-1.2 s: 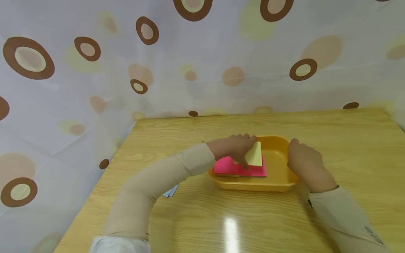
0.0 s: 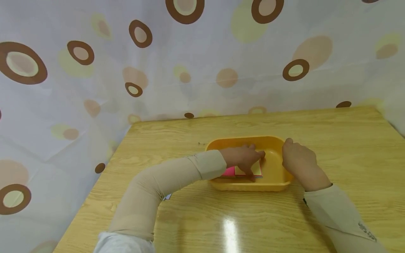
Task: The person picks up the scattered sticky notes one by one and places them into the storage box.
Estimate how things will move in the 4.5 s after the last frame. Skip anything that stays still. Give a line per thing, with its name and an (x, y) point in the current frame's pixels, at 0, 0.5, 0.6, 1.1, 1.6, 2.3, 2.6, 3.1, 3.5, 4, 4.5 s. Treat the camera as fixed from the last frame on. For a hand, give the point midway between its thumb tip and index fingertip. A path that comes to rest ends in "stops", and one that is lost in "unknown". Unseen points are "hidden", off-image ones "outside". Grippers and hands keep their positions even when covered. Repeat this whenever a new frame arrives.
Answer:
light blue sticky note pad: (160, 192) (160, 192) (160, 192) (160, 192) (161, 184) (162, 178) (170, 171) (174, 170) (227, 145) (251, 164) (249, 167)
left hand: (262, 167) (262, 167) (251, 154) (174, 172) (178, 170) (178, 164) (183, 163) (184, 160) (234, 141) (260, 160) (258, 165)

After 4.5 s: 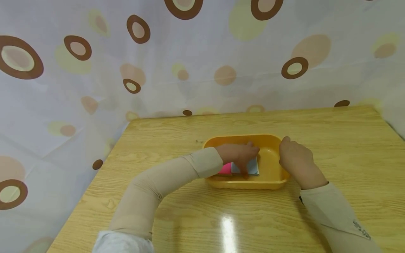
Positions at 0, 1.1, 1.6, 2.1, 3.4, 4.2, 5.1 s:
lavender sticky note pad: (157, 186) (157, 186) (159, 178) (158, 173) (173, 137) (245, 158) (245, 163)
left hand: (256, 163) (173, 168) (170, 177) (171, 171) (193, 140) (251, 158) (253, 164)

